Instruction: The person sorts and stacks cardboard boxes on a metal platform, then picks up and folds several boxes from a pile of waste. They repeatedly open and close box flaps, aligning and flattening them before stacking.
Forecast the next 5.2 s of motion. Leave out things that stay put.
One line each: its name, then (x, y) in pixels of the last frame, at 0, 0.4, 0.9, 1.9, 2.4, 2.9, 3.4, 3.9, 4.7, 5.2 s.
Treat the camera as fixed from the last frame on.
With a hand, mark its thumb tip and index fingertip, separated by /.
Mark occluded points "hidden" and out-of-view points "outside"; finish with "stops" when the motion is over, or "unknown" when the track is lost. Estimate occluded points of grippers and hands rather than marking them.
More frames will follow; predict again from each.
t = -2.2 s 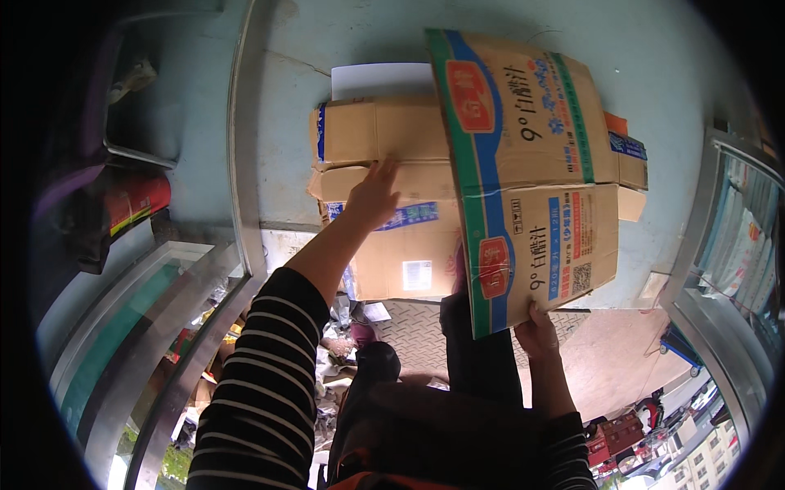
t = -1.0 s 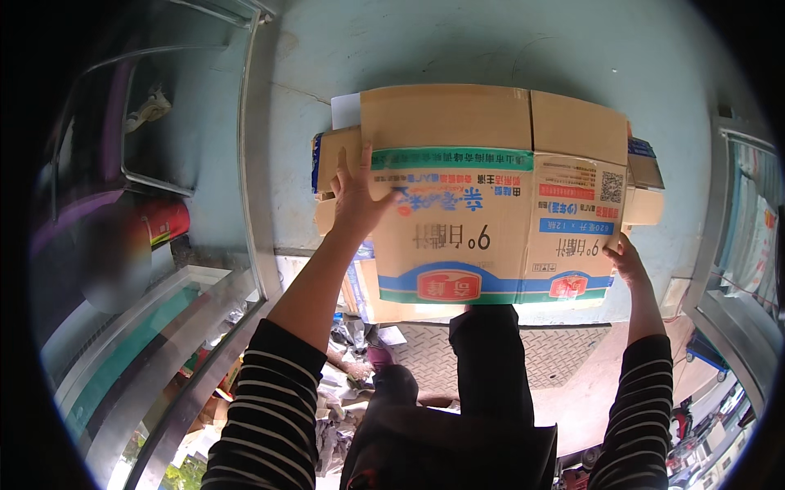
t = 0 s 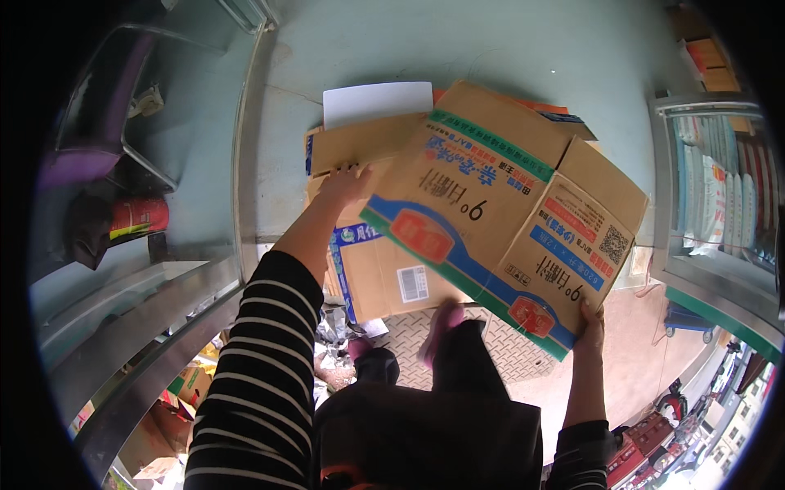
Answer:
flattened vinegar carton with green and blue print: (509, 214) (471, 185) (455, 203) (460, 237) (470, 220) (460, 223) (442, 223) stops
large flattened carton with blue tape: (374, 239) (372, 229) (379, 253) (408, 211) (419, 196) (379, 219) (354, 232) (327, 233) stops
left hand: (369, 179)/(355, 166) (374, 186)/(355, 158) (394, 145)/(384, 136) (374, 140)/(391, 102) (411, 89)/(435, 85) (363, 160)/(360, 135) (335, 266)/(320, 254) (350, 383)/(350, 382) (387, 473)/(386, 469) (353, 486)/(353, 482)
right hand: (578, 299)/(581, 288) (446, 283)/(443, 280) (475, 305)/(473, 294) (494, 315)/(498, 324) (472, 282)/(477, 287) (491, 283)/(496, 277) (475, 267)/(471, 274) (459, 342)/(462, 356) (482, 347)/(478, 345) (362, 392)/(360, 391)

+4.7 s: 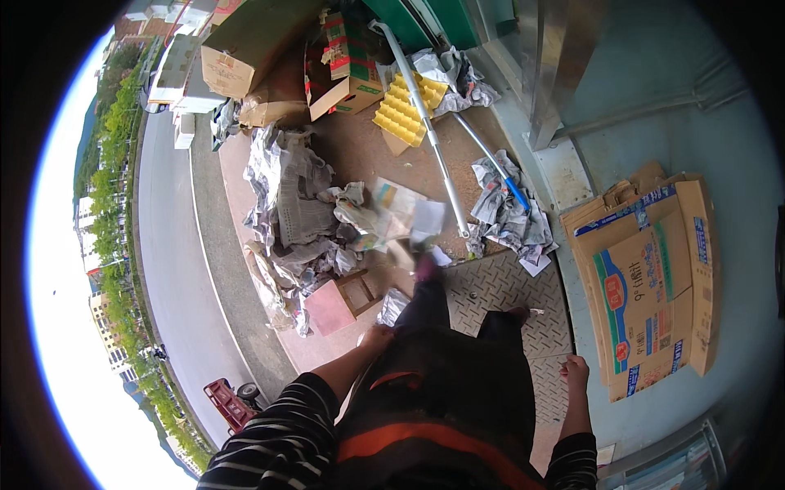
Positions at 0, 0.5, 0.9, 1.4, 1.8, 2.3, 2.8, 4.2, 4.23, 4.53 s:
large brown cardboard box: (251, 43) (251, 43) (251, 43) (251, 43) (251, 43) (247, 43) (281, 46) (226, 60) (222, 58) (207, 60)
left hand: (392, 337)/(393, 333) (339, 307)/(342, 304) (334, 281)/(338, 279) (306, 190)/(311, 189) (248, 128)/(253, 127) (226, 54)/(230, 52) (256, 77)/(255, 73) (209, 30)/(238, 32) (205, 25)/(233, 30) (213, 8)/(222, 5)
right hand: (567, 359)/(565, 355) (507, 281)/(505, 278) (500, 234)/(498, 231) (474, 133)/(473, 133) (453, 91)/(453, 91) (313, 27)/(315, 28) (280, 60)/(280, 55) (233, 29)/(241, 16) (226, 35)/(234, 18) (204, 52)/(208, 37)

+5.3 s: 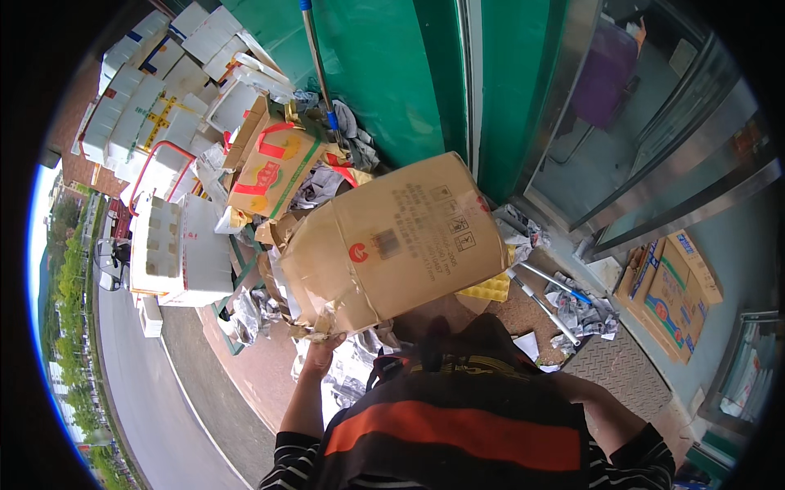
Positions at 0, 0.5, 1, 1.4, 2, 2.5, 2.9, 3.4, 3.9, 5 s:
large brown cardboard box: (392, 245) (395, 276) (399, 273) (378, 268) (378, 268) (378, 268) (378, 268) (378, 268) (402, 269) (418, 266)
folding knife: hidden hidden hidden (548, 277) (434, 299) (454, 277) (458, 263) (471, 249) (477, 227) hidden
left hand: (343, 334)/(336, 315) (358, 361)/(355, 354) (348, 363)/(345, 354) (279, 282)/(277, 276) (427, 300)/(431, 294) (420, 303)/(424, 293) (445, 303)/(446, 306) (442, 273)/(440, 273) (441, 206)/(448, 192) (447, 201)/(451, 187)
right hand: (527, 388)/(518, 384) (518, 349)/(508, 345) (526, 338)/(517, 337) (549, 289)/(551, 289) (441, 308)/(447, 306) (469, 246)/(473, 253) (469, 229)/(472, 236) (472, 246)/(458, 254) (482, 233)/(477, 243) (498, 283)/(499, 284)

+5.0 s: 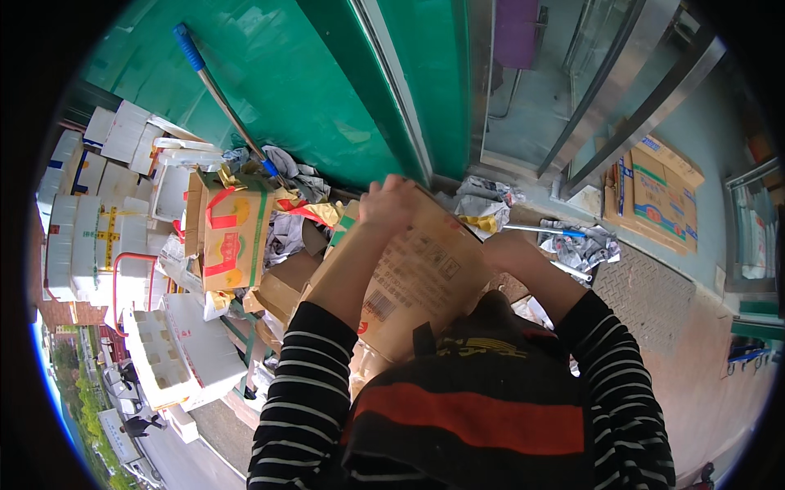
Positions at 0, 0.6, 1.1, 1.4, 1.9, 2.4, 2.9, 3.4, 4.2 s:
large brown cardboard box: (411, 276) (391, 274) (379, 287) (372, 287) (391, 278) (387, 289) (394, 282) (396, 275) (381, 285)
folding knife: hidden (571, 232) (590, 243) (593, 242) (501, 207) (376, 284) (367, 264) (362, 255) (492, 230)
left hand: (413, 202)/(410, 186) (464, 257)/(458, 242) (454, 264)/(438, 251) (437, 253)/(416, 240) (330, 315)/(320, 314) (348, 325)/(340, 324) (350, 303)/(341, 307) (344, 292)/(338, 294) (284, 323)/(279, 328)
right hand: (496, 259)/(496, 259) (574, 248)/(565, 257) (592, 255)/(582, 263) (594, 253)/(586, 260) (513, 220)/(511, 231) (388, 287)/(395, 282) (387, 267)/(395, 267) (387, 265)/(390, 267) (498, 231)/(494, 242)

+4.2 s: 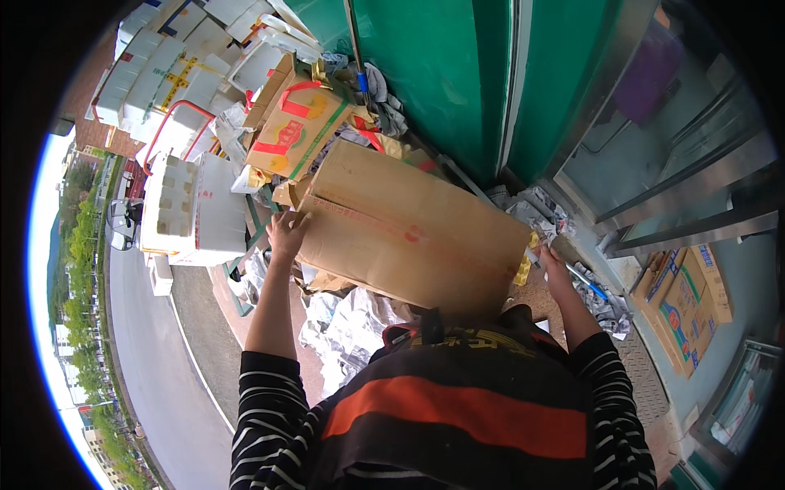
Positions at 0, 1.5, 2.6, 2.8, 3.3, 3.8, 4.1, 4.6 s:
large brown cardboard box: (411, 235) (419, 281) (425, 269) (429, 267) (415, 266) (402, 262) (396, 258) (380, 255)
folding knife: (536, 241) (423, 173) (443, 259) (443, 266) (505, 268) (517, 264) (554, 273) (500, 245)
left hand: (306, 220)/(298, 223) (370, 293)/(365, 282) (373, 286)/(370, 273) (381, 286)/(380, 272) (356, 276)/(354, 265) (398, 270)/(400, 254) (423, 271)/(422, 260) (399, 278)/(398, 270)
right hand: (541, 246)/(532, 253) (432, 167)/(427, 180) (462, 257)/(465, 258) (461, 266)/(463, 267) (513, 272)/(512, 273) (530, 268)/(531, 269) (567, 283)/(569, 284) (512, 250)/(515, 252)

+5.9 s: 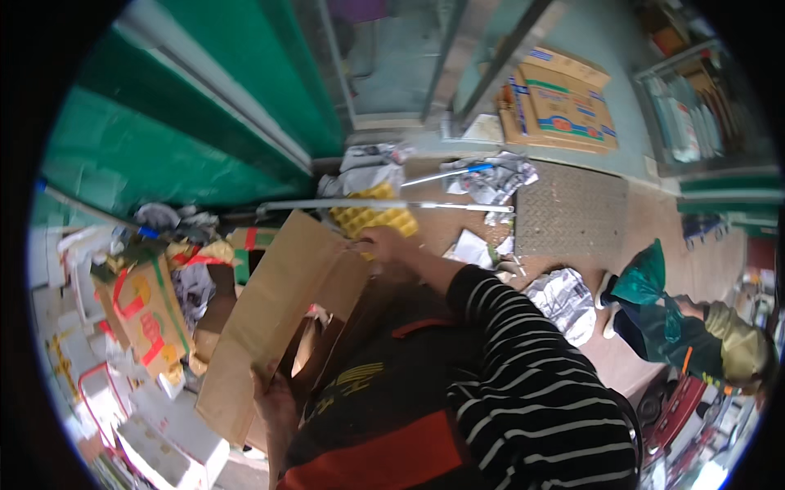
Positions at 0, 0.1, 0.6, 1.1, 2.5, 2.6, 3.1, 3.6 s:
large brown cardboard box: (285, 328) (275, 326) (271, 293) (298, 212) (630, 123) (580, 112) stops
folding knife: (353, 244) (403, 188) (437, 205) (413, 211) hidden hidden (524, 217) (519, 284)
small green and brown box with red tape: (251, 251) (251, 251) (251, 251) (251, 251) (251, 251) (251, 251) (251, 251) (276, 274)
left hand: (245, 371)/(259, 364) (234, 372)/(251, 368) (216, 416)/(209, 405) (206, 299)/(208, 281) (398, 325)/(395, 315) (402, 334)/(398, 325) (387, 393)/(385, 388) (351, 308)/(343, 303)
right hand: (361, 236)/(371, 232) (381, 204)/(387, 212) (426, 208)/(421, 221) (429, 250)/(430, 231) (713, 123)/(713, 126) (714, 114)/(715, 117) (525, 209)/(535, 218) (517, 287)/(525, 299)

